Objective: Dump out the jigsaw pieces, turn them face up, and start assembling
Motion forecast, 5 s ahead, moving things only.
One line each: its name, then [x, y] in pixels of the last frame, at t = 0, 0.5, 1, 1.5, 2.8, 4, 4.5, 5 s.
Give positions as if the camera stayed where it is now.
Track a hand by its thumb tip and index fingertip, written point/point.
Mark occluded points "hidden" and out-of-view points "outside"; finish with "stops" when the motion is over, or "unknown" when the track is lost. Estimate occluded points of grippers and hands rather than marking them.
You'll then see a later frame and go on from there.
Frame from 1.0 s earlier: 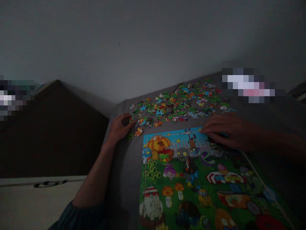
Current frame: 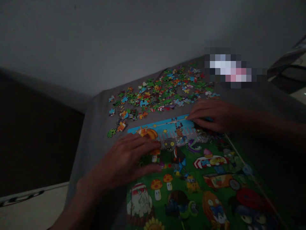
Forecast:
dark blue-grey jigsaw piece: [112, 112] [112, 112] [112, 112] [112, 112] [110, 113] [159, 143] [178, 133] [201, 123]
left hand: [161, 170]/[160, 148] [186, 211]/[168, 175] [183, 209]/[166, 178] [180, 208]/[166, 177] [113, 116]/[111, 107] [159, 148]/[158, 139] [146, 132]/[147, 128] [144, 132]/[146, 129]
right hand: [194, 122]/[186, 123] [195, 121]/[187, 123] [195, 121]/[188, 123] [196, 121]/[188, 123] [196, 121]/[188, 123] [195, 123]/[187, 123] [194, 159]/[182, 146] [210, 122]/[200, 121]

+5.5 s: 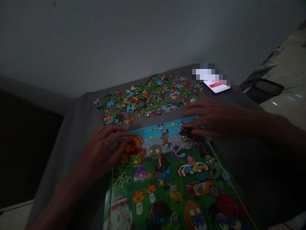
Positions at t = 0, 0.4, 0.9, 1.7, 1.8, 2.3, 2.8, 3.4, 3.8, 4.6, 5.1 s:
light grey jigsaw piece: [96, 102] [96, 102] [96, 102] [96, 102] [96, 102] [94, 104] [90, 108] [92, 108] [91, 107] [92, 110] [87, 109]
left hand: [128, 140]/[132, 136] [129, 140]/[132, 136] [129, 140]/[132, 136] [81, 126]/[85, 122] [85, 134]/[89, 129] [93, 112]/[94, 104] [87, 113]/[92, 110] [89, 121]/[96, 109] [89, 119]/[94, 108] [91, 114]/[93, 111] [89, 113]/[86, 110]
right hand: [193, 131]/[183, 129] [191, 133]/[182, 131] [190, 135]/[180, 131] [189, 134]/[177, 129] [189, 134]/[177, 129] [188, 134]/[175, 130] [189, 136]/[175, 130] [188, 136]/[174, 131] [189, 135]/[176, 130] [189, 134]/[177, 130] [188, 133]/[176, 127]

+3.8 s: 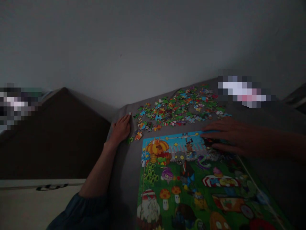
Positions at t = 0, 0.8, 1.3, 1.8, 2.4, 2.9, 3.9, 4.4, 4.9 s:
light grey jigsaw piece: [130, 114] [130, 117] [130, 116] [183, 155] stops
left hand: [128, 123]/[131, 115] [130, 119]/[130, 118] [131, 119]/[128, 117] [173, 165]/[180, 156] [173, 163]/[179, 153] [170, 163]/[176, 156] [167, 152]/[170, 144] [174, 156]/[176, 146] [170, 152]/[172, 144]

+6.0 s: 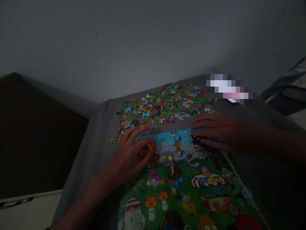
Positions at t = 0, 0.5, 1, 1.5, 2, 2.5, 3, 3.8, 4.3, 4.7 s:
bright green jigsaw piece: [112, 141] [112, 141] [113, 141] [114, 140] [150, 157] [149, 164] [136, 174] stops
left hand: [151, 150]/[156, 141] [154, 153]/[158, 144] [119, 138]/[118, 129] [114, 142]/[117, 137] [150, 157]/[148, 160] [144, 160]/[146, 160] [136, 172]/[135, 170] [131, 180]/[134, 156] [134, 186]/[140, 160] [133, 183]/[139, 158]

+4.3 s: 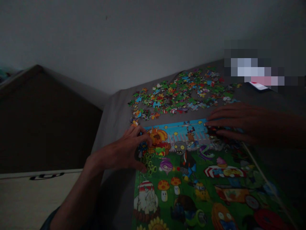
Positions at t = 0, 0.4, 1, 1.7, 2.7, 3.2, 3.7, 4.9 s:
left hand: [146, 170]/[151, 147] [145, 167]/[150, 145] [143, 170]/[144, 149] [142, 171]/[144, 152] [142, 171]/[143, 153] [143, 170]/[143, 152] [143, 168]/[143, 151] [147, 167]/[147, 163]

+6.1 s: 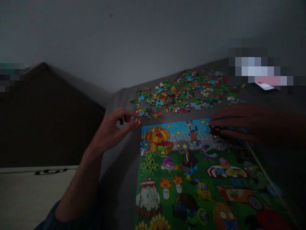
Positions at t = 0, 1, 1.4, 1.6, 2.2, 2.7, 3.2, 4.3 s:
dark green jigsaw piece: [134, 102] [129, 101] [218, 183] [240, 200] hidden hidden hidden hidden
left hand: [138, 125]/[139, 121] [126, 102]/[126, 104] [189, 177]/[198, 178] [214, 194]/[235, 203] [257, 213]/[261, 208] [248, 221]/[256, 218] [255, 220]/[264, 221] [247, 218]/[251, 216]

